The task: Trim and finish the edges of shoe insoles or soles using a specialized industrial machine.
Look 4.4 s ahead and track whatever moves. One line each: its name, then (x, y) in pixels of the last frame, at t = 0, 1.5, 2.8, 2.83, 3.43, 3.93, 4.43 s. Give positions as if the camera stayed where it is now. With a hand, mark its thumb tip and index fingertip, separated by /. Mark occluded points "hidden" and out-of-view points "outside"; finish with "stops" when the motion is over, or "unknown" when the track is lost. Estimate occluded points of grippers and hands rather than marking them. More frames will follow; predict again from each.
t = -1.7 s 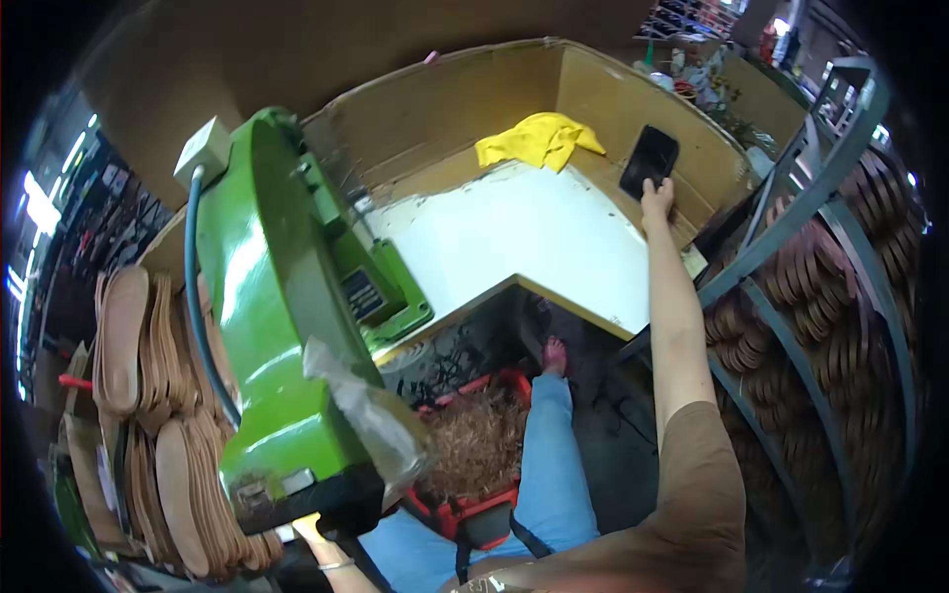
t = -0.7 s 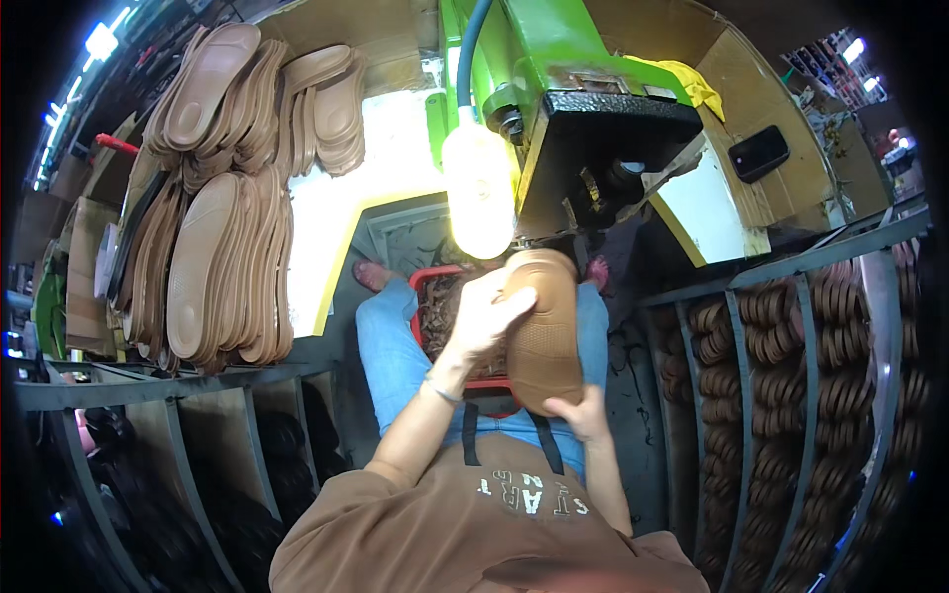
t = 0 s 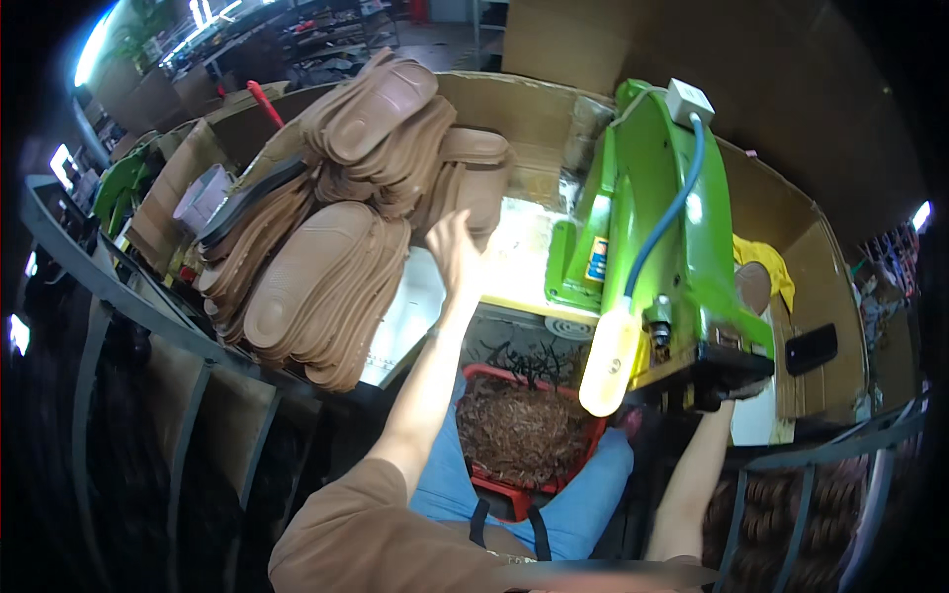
brown shoe sole: (479, 196) (607, 465) (552, 443) (558, 444) (630, 453) (597, 421) (640, 428)
left hand: (490, 241)/(462, 220) (598, 424)/(599, 400) (541, 439)/(547, 420) (565, 424)/(570, 405) (577, 427)/(580, 404) (533, 414)/(536, 395) (595, 420)/(590, 404)
right hand: (685, 215)/(687, 206) (607, 525)/(620, 504) (583, 418)/(593, 392) (577, 418)/(589, 392) (686, 478)/(693, 464) (677, 426)/(685, 410) (731, 408)/(731, 399)

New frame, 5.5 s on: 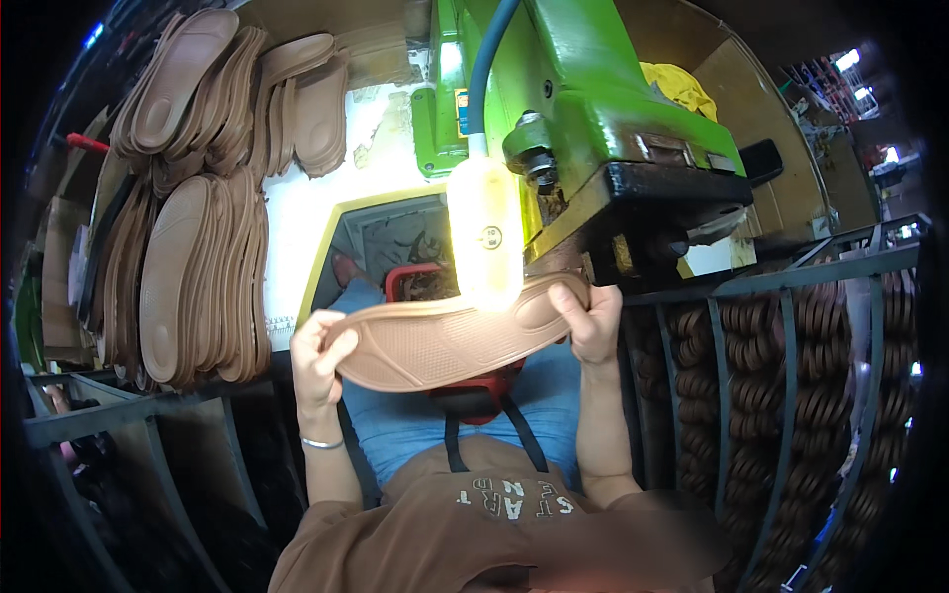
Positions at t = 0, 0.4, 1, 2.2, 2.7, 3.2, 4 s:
brown shoe sole: (457, 338) (509, 333) (508, 335) (468, 337) (493, 336) (532, 325) (562, 321)
left hand: (355, 334)/(349, 325) (501, 351)/(482, 327) (518, 320)/(509, 295) (373, 368)/(361, 347) (447, 369)/(438, 345) (527, 301)/(513, 276) (458, 250)/(451, 238)
right hand: (551, 291)/(553, 264) (563, 289)/(576, 279) (540, 314)/(565, 291) (538, 295)/(564, 261) (530, 319)/(554, 301) (600, 290)/(605, 295) (538, 370)/(548, 341)

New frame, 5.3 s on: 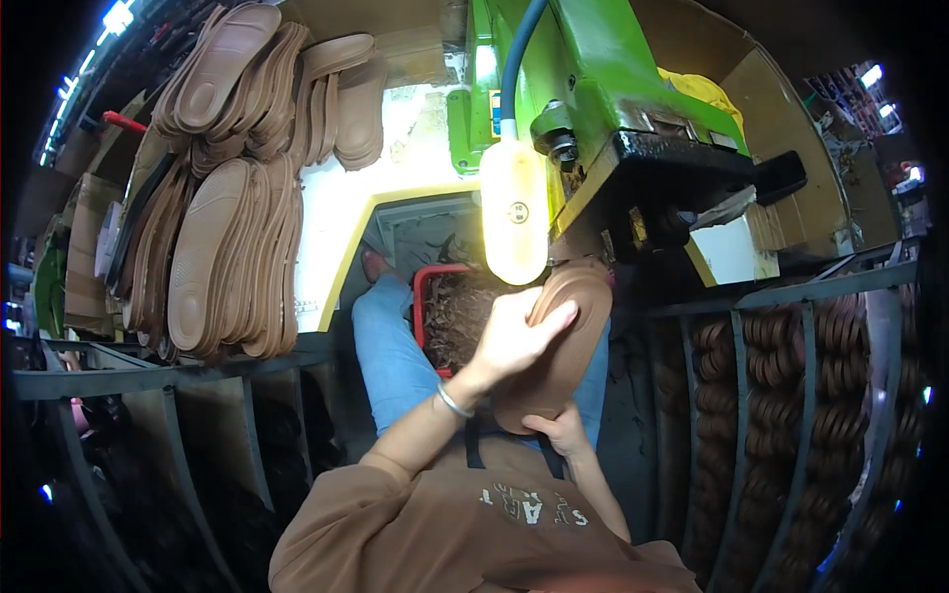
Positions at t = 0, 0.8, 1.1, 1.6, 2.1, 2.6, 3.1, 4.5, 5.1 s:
brown shoe sole: (553, 348) (597, 296) (514, 302) (517, 331) (499, 321) (534, 333) (589, 357) (491, 337) (748, 239)
left hand: (574, 311)/(567, 304) (537, 315)/(532, 291) (442, 313)/(437, 285) (470, 374)/(469, 351) (464, 328)/(456, 308) (547, 303)/(538, 280) (547, 317)/(541, 295) (426, 377)/(417, 365) (378, 157)/(353, 141)
right hand: (525, 423)/(527, 401) (698, 266)/(702, 243) (642, 285)/(643, 264) (564, 289)/(574, 260) (597, 278)/(605, 250) (564, 296)/(598, 260) (622, 433)/(623, 416) (544, 286)/(553, 265) (769, 263)/(780, 258)

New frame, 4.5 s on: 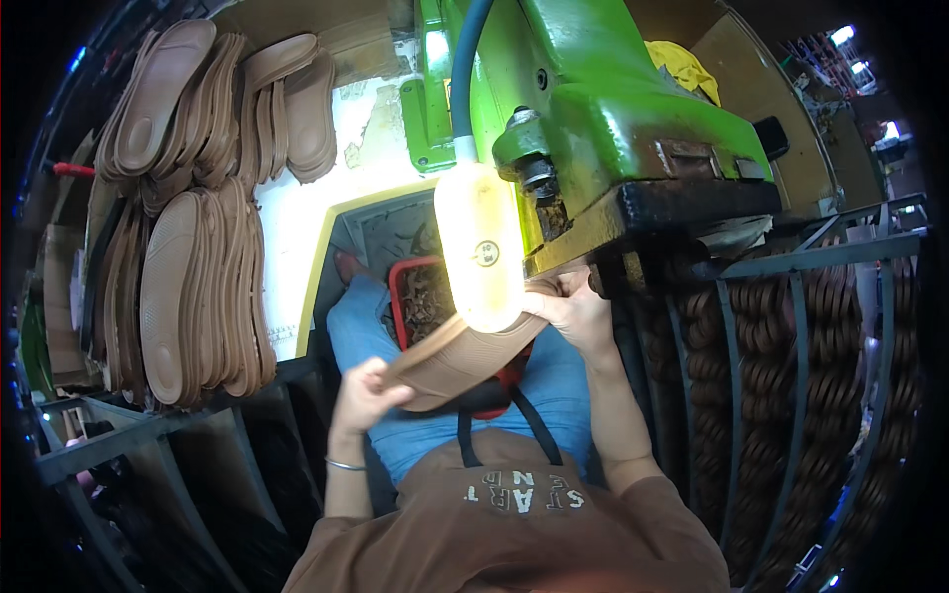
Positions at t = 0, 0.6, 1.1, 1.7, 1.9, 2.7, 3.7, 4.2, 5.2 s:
brown shoe sole: (472, 350) (732, 216) (680, 152) hidden hidden hidden hidden hidden hidden
brown shoe sole: (310, 122) (306, 120) (313, 168) (531, 371) (536, 368) (590, 315) (516, 352) (516, 350) (589, 345)
left hand: (410, 391)/(400, 380) (331, 166)/(301, 154) (309, 205)/(288, 196) (483, 401)/(476, 350) (541, 348)/(534, 315) (518, 318)/(513, 308) (528, 306)/(525, 291) (541, 300)/(527, 292) (525, 324)/(517, 288)
right hand: (521, 293)/(528, 269) (757, 244)/(768, 236) (610, 180)/(632, 178) (605, 368)/(592, 347) (547, 411)/(550, 384) (667, 306)/(673, 282) (552, 305)/(559, 275) (573, 300)/(578, 277) (664, 368)/(664, 355)

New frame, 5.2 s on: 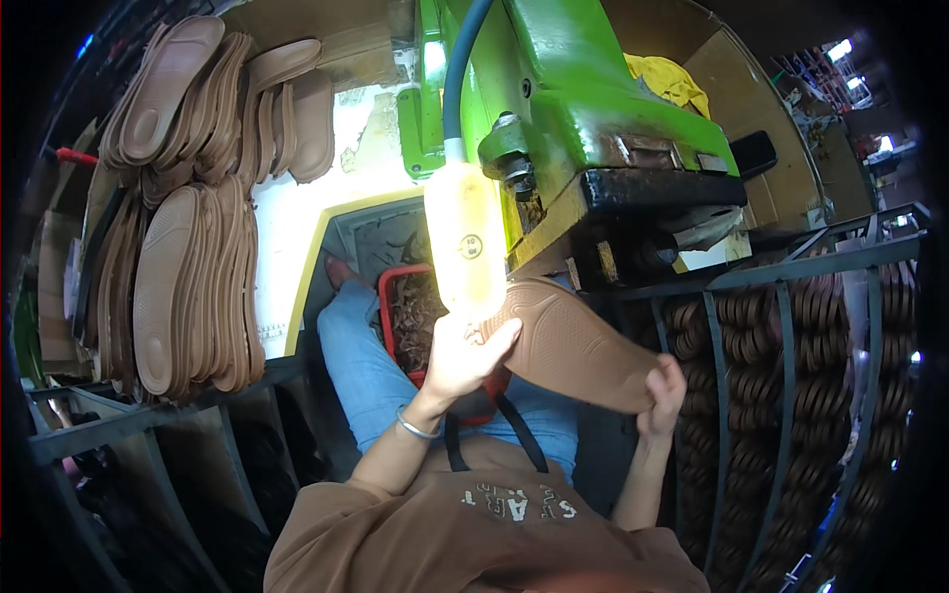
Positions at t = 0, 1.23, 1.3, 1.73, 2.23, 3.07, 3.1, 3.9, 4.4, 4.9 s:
brown shoe sole: (575, 347) (524, 332) (544, 323) (512, 325) (474, 323) (712, 182) (691, 153) (642, 99) hidden hidden
brown shoe sole: (311, 129) (311, 129) (311, 129) (311, 129) (311, 129) (293, 131) (301, 127) (399, 360) (522, 373) (572, 352)
left hand: (513, 327)/(506, 292) (465, 341)/(452, 326) (489, 318)/(476, 296) (462, 307)/(460, 289) (422, 309)/(411, 293) (355, 183)/(334, 180) (340, 167)/(314, 170) (381, 395)/(348, 399) (525, 331)/(523, 317) (517, 325)/(510, 293)
right hand: (651, 375)/(651, 362) (620, 282)/(618, 271) (655, 278)/(645, 274) (639, 267)/(636, 264) (607, 262)/(607, 255) (745, 253)/(757, 249) (740, 239)/(756, 239) (538, 294)/(498, 297) (518, 422)/(519, 399) (624, 398)/(629, 368)

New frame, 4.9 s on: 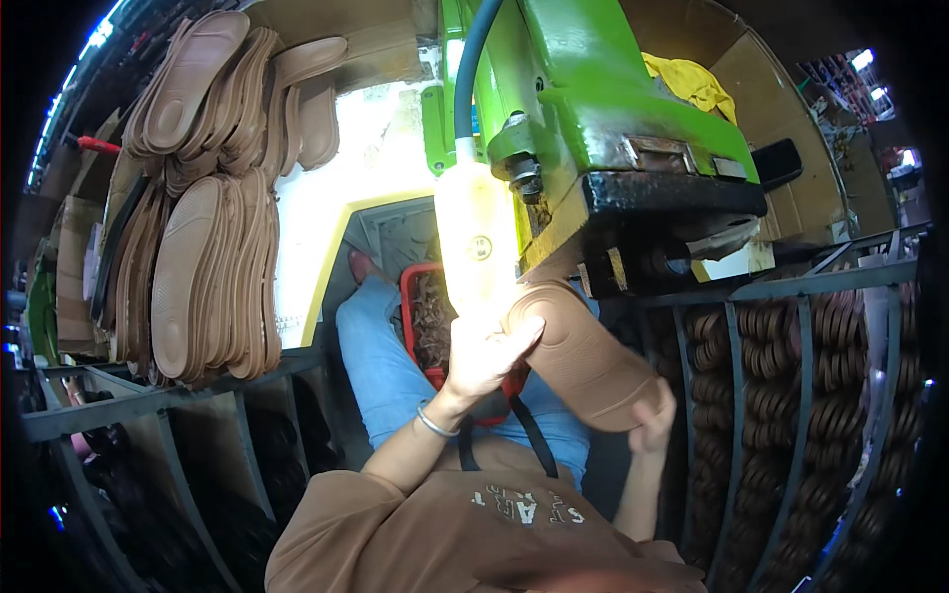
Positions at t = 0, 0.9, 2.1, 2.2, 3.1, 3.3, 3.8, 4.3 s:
brown shoe sole: (583, 356) (459, 322) (512, 363) (524, 371) (595, 326) (552, 323) (470, 349) (579, 368)
left hand: (532, 325)/(526, 293) (388, 340)/(380, 318) (544, 303)/(530, 306) (542, 310)/(534, 311) (523, 319)/(516, 311) (483, 329)/(477, 309) (407, 395)/(400, 378) (496, 380)/(500, 353)
right hand: (636, 406)/(644, 375) (593, 298)/(606, 259) (529, 365)/(543, 333) (505, 433)/(508, 405) (688, 333)/(684, 323) (667, 278)/(665, 271) (521, 312)/(541, 258) (632, 297)/(638, 280)

